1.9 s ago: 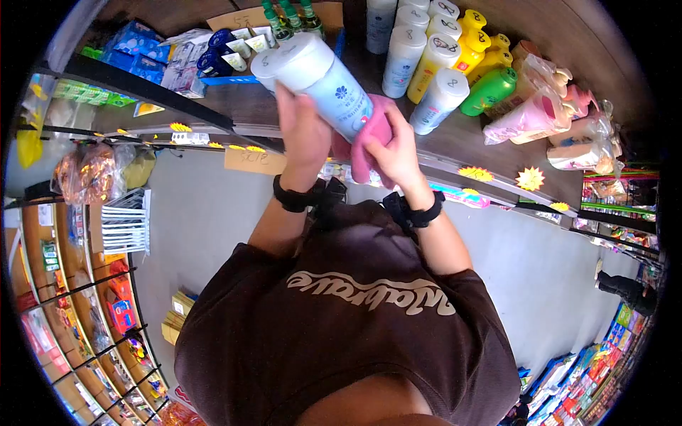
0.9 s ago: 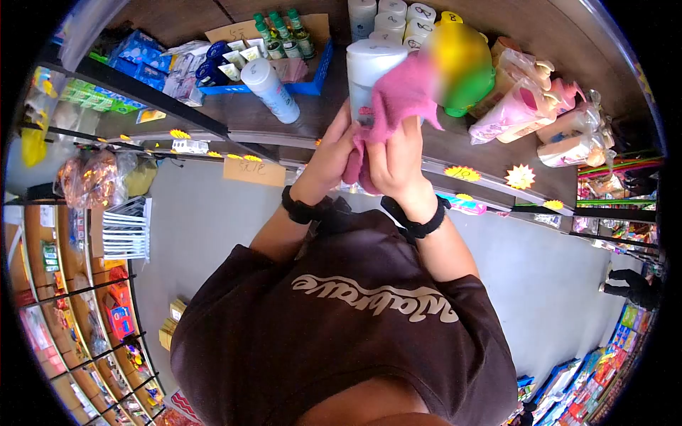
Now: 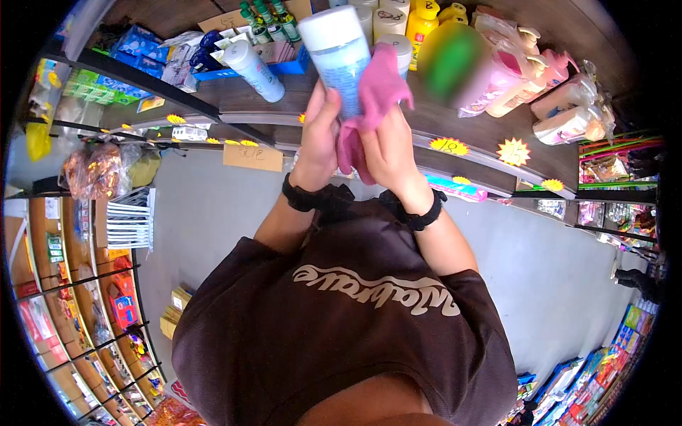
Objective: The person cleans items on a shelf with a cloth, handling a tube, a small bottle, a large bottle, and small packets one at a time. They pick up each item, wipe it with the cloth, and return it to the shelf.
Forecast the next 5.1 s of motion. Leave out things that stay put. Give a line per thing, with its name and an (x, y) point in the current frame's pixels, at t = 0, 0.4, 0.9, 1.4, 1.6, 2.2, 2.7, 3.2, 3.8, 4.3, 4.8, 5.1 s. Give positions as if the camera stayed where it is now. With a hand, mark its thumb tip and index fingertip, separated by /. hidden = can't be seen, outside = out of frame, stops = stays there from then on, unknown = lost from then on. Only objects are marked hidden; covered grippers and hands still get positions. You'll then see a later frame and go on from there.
pink cleaning cloth: (375, 101) (374, 121) (371, 113) (369, 110) (368, 103) (304, 75) (334, 78) (379, 85) (420, 70) (320, 65) (334, 112) (340, 107)
light blue bottle with white cap: (341, 66) (318, 71) (323, 80) (330, 68) (340, 66) (201, 89) (225, 74) stops
light blue bottle with white cap: (356, 31) (356, 31) (356, 31) (356, 31) (356, 31) (356, 31) (356, 31) (356, 31) (350, 38) (316, 90) (308, 71) (279, 66)
left hand: (329, 85)/(338, 61) (315, 79)/(286, 51) (314, 91)/(315, 65) (335, 76)/(324, 52) (343, 92)/(325, 55) (209, 91)/(195, 77) (232, 76)/(216, 64) (261, 70)/(247, 55) (362, 46)/(344, 22) (324, 110)/(312, 63) (314, 99)/(298, 55) (270, 67)/(278, 41)
right hand: (362, 125)/(360, 98) (378, 114)/(370, 97) (362, 132)/(360, 105) (365, 116)/(363, 90) (352, 106)/(354, 81) (335, 68)/(339, 50) (368, 69)/(373, 52) (430, 72)/(418, 55) (448, 85)/(444, 62) (314, 79)/(319, 55) (309, 79)/(321, 54) (314, 99)/(324, 71)

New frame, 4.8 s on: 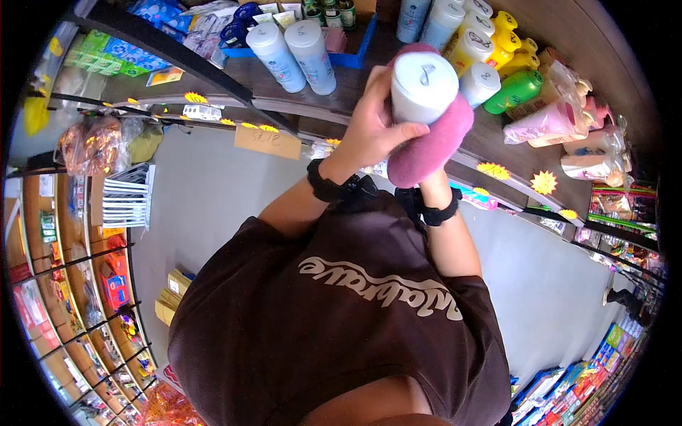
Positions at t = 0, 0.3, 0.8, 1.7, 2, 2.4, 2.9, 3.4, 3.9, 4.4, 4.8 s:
pink cleaning cloth: (435, 141) (432, 131) (423, 120) (420, 118) (416, 118) (417, 125) (416, 130) (468, 147) (445, 146) (456, 138) (462, 147)
light blue bottle with white cap: (422, 91) (395, 77) (390, 65) (380, 58) (403, 59) (406, 76) (365, 70) (407, 103) (398, 96) (441, 102) (445, 101)
left hand: (426, 126)/(409, 66) (391, 77)/(391, 43) (383, 66)/(378, 44) (389, 81)/(369, 52) (381, 74)/(393, 58) (390, 94)/(393, 71) (342, 78)/(354, 50) (385, 87)/(407, 71) (391, 100)/(387, 71) (440, 135)/(432, 102) (441, 137)/(428, 98)
right hand: (414, 97)/(429, 72) (406, 116)/(418, 86) (403, 119)/(418, 89) (402, 119)/(415, 99) (403, 110)/(419, 82) (415, 89)/(436, 52) (421, 110)/(416, 98) (434, 130)/(460, 109) (426, 142)/(440, 108) (425, 153)/(447, 109) (435, 148)/(454, 118)

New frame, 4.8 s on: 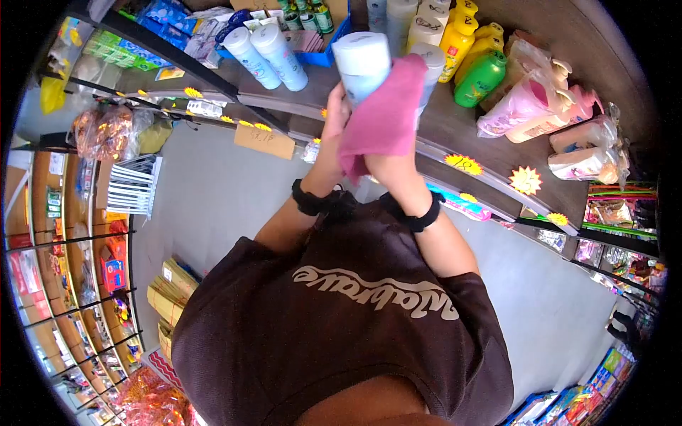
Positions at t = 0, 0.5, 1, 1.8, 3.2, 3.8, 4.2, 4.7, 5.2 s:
pink cleaning cloth: (386, 117) (382, 110) (423, 83) (450, 90) (380, 53) (378, 95) (354, 81) (364, 86) (358, 69)
light blue bottle with white cap: (363, 75) (337, 48) (372, 57) (396, 60) hidden (365, 35) stops
light blue bottle with white cap: (400, 23) (400, 23) (400, 23) (400, 23) (365, 54) (365, 57) (321, 31) (331, 33) (355, 39)
light blue bottle with white cap: (427, 72) (427, 72) (427, 72) (430, 73) (381, 33) stops
left hand: (362, 109)/(357, 77) (347, 70)/(342, 47) (385, 83)/(371, 47) (408, 89)/(399, 51) (367, 71)/(352, 29) (355, 85)/(340, 37) (302, 41)/(309, 14) (315, 45)/(325, 25) (329, 59)/(342, 34)
right hand: (358, 120)/(373, 89) (369, 105)/(374, 79) (437, 79)/(454, 65) (444, 73)/(464, 60) (357, 64)/(373, 28) (362, 62)/(388, 40) (326, 81)/(351, 39) (352, 69)/(369, 42) (332, 60)/(356, 21)

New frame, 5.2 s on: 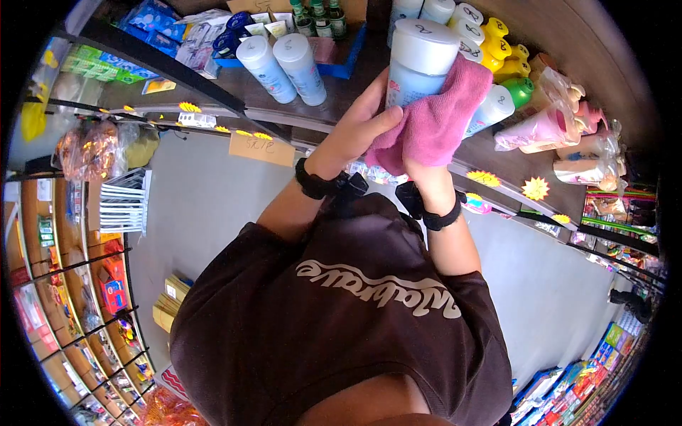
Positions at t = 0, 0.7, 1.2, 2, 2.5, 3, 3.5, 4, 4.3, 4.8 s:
pink cleaning cloth: (437, 119) (408, 118) (420, 110) (427, 109) (429, 106) (406, 104) (404, 128) (407, 124) (402, 130) (425, 112)
light blue bottle with white cap: (418, 72) (385, 56) (402, 52) (390, 66) (397, 65) (381, 59) (354, 64) (363, 61) (371, 62) (397, 68)
left hand: (400, 100)/(399, 62) (359, 79)/(393, 71) (389, 91)/(386, 56) (368, 80)/(387, 60) (385, 81)/(386, 57) (364, 67)/(383, 54) (314, 44)/(354, 27) (363, 61)/(349, 32) (359, 62)/(367, 43) (403, 102)/(389, 53)
right hand: (403, 101)/(438, 63) (370, 115)/(399, 76) (388, 101)/(420, 69) (397, 96)/(418, 47) (395, 97)/(424, 52) (379, 106)/(399, 67) (389, 106)/(395, 70) (416, 90)/(402, 76) (397, 103)/(398, 78) (406, 102)/(421, 79)

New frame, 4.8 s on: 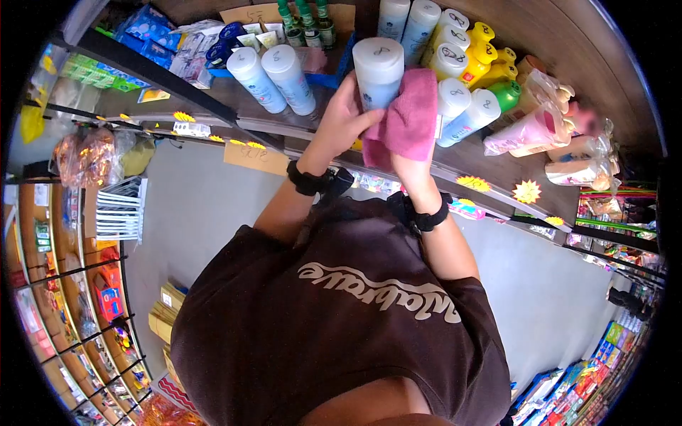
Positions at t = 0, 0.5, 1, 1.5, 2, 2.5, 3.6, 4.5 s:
pink cleaning cloth: (407, 119) (447, 121) (528, 161) (504, 133) (496, 129) (390, 110) (457, 166) (367, 171)
light blue bottle with white cap: (378, 77) (397, 95) (412, 93) stops
light blue bottle with white cap: (391, 19) (391, 19) (391, 19) (392, 20) (380, 12) (348, 115) (491, 188) (285, 168)
left hand: (386, 110)/(372, 62) (400, 116)/(388, 75) (414, 111)/(401, 68) (404, 23)/(377, 4) (395, 27)/(369, 7) (386, 118)/(370, 76) (437, 180)/(436, 131) (300, 106)/(329, 78)
right hand: (389, 110)/(403, 86) (436, 112)/(457, 89) (506, 153)/(541, 139) (499, 130)/(532, 116) (479, 120)/(516, 106) (382, 113)/(403, 72) (448, 161)/(466, 135) (348, 172)/(369, 119)

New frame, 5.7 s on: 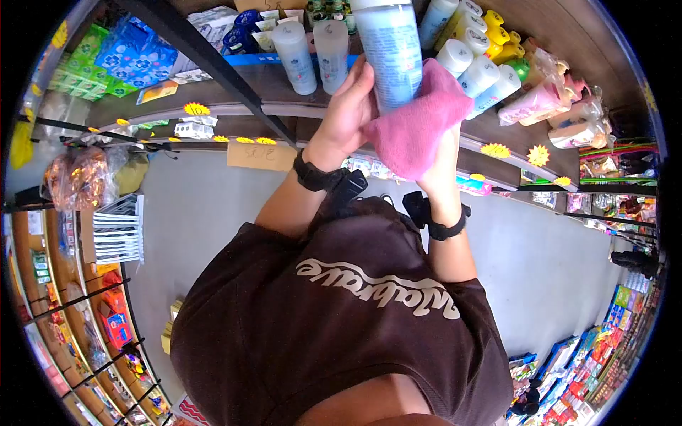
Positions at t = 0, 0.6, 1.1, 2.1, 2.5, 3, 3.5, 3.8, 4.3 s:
pink cleaning cloth: (419, 126) (416, 125) (441, 116) (482, 114) (507, 118) (518, 120) (511, 115) (515, 109) (508, 133)
light blue bottle with white cap: (391, 53) (409, 45) (427, 44) (462, 57) (485, 66) (484, 97) (480, 97) (478, 107) (478, 76)
left hand: (367, 62)/(390, 49) (385, 63)/(390, 44) (402, 75)/(401, 54) (454, 73)/(460, 70) (479, 100)/(469, 75) (483, 129)/(471, 101) (477, 134)/(471, 98) (475, 131)/(470, 107) (475, 101)/(467, 84)
right hand: (392, 127)/(420, 84) (387, 116)/(422, 74) (401, 111)/(432, 74) (459, 129)/(473, 103) (476, 116)/(488, 83) (488, 109)/(516, 79) (496, 113)/(513, 90) (508, 101)/(516, 79) (493, 123)/(506, 97)

